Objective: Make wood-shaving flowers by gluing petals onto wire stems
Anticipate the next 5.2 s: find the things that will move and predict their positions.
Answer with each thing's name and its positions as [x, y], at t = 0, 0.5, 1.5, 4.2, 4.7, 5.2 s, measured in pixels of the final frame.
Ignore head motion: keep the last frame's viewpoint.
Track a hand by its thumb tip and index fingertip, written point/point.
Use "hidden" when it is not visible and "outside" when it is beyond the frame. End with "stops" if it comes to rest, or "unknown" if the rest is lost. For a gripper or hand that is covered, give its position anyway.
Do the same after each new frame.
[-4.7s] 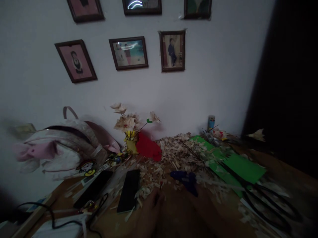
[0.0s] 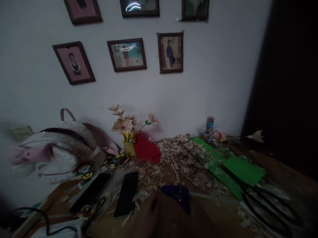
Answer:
thin wire stem: [158, 190] [158, 191] [158, 191] [163, 184] [170, 180] [168, 181]
left hand: [160, 198]/[162, 196] [161, 198]/[162, 202] [161, 197]/[161, 200] [166, 180]/[166, 186] [173, 181]/[174, 185] [170, 180]/[173, 185]

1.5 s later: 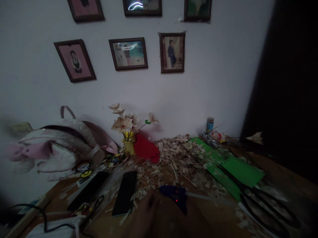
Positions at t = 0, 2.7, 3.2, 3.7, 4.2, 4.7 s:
blue hot glue gun: [176, 194] hidden [181, 191] stops
thin wire stem: [156, 190] [162, 184] [169, 180] [167, 180] [165, 180] [168, 180]
left hand: [159, 196]/[160, 199] [165, 180]/[165, 185] [171, 180]/[173, 185] [169, 179]/[172, 185] [168, 183]/[170, 185] [170, 182]/[173, 186]

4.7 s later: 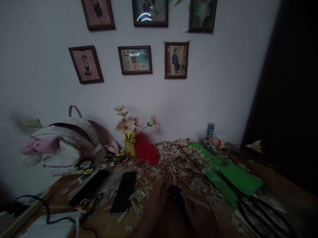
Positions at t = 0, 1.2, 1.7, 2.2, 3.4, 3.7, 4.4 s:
blue hot glue gun: [176, 194] [177, 194] [193, 187] [191, 190] [187, 194] stops
left hand: [168, 185]/[170, 189] [164, 180]/[165, 184] [165, 185]/[163, 191] [169, 192]/[170, 195] stops
right hand: [185, 198]/[181, 192] [178, 198]/[177, 190] [189, 191]/[188, 187] [190, 196]/[187, 192] unknown

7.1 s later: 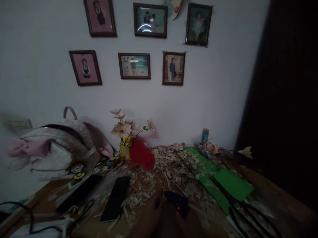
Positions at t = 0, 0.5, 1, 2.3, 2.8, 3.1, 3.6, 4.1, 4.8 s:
blue hot glue gun: [178, 202] [178, 203] [178, 203] [168, 187] stops
thin wire stem: hidden hidden hidden [154, 189] [155, 192] [154, 197] [154, 196] [154, 194] [156, 196]
wood-shaving petal: [160, 190] [160, 190] [160, 189] [156, 195] [157, 199] [155, 201] [156, 200] [156, 198] [158, 200]
left hand: [164, 200]/[164, 194] [164, 199]/[164, 192] [164, 199]/[166, 201] [157, 195]/[158, 199] [158, 198]/[159, 204] [156, 209]/[160, 205] [158, 208]/[159, 211] [156, 210]/[160, 210] [155, 213]/[159, 204]
right hand: [176, 211]/[176, 201] [178, 212]/[177, 203] [178, 212]/[178, 206] [166, 191]/[169, 185] [165, 207]/[161, 207] [160, 213]/[155, 205] [159, 211]/[157, 210] [158, 211]/[156, 210] [160, 207]/[159, 210]

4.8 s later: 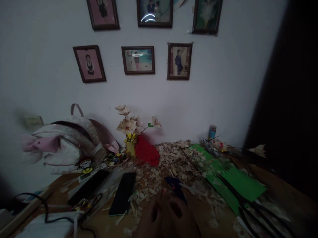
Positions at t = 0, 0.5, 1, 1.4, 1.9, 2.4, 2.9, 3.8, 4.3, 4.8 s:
thin wire stem: [162, 192] [164, 195] [166, 194] stops
left hand: [161, 209]/[166, 200] [162, 216]/[166, 201] [164, 219]/[169, 203] [165, 219]/[169, 204] [167, 221]/[171, 201] unknown

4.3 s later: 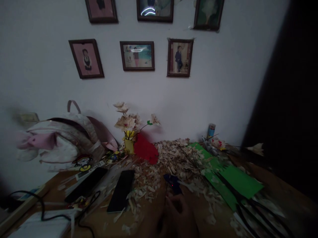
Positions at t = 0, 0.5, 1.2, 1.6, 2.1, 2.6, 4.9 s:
right hand: [167, 197]/[169, 204] [167, 197]/[169, 204] [167, 198]/[166, 200] [168, 197]/[168, 201] [168, 197]/[168, 202] [168, 197]/[169, 204] [169, 198]/[166, 197]

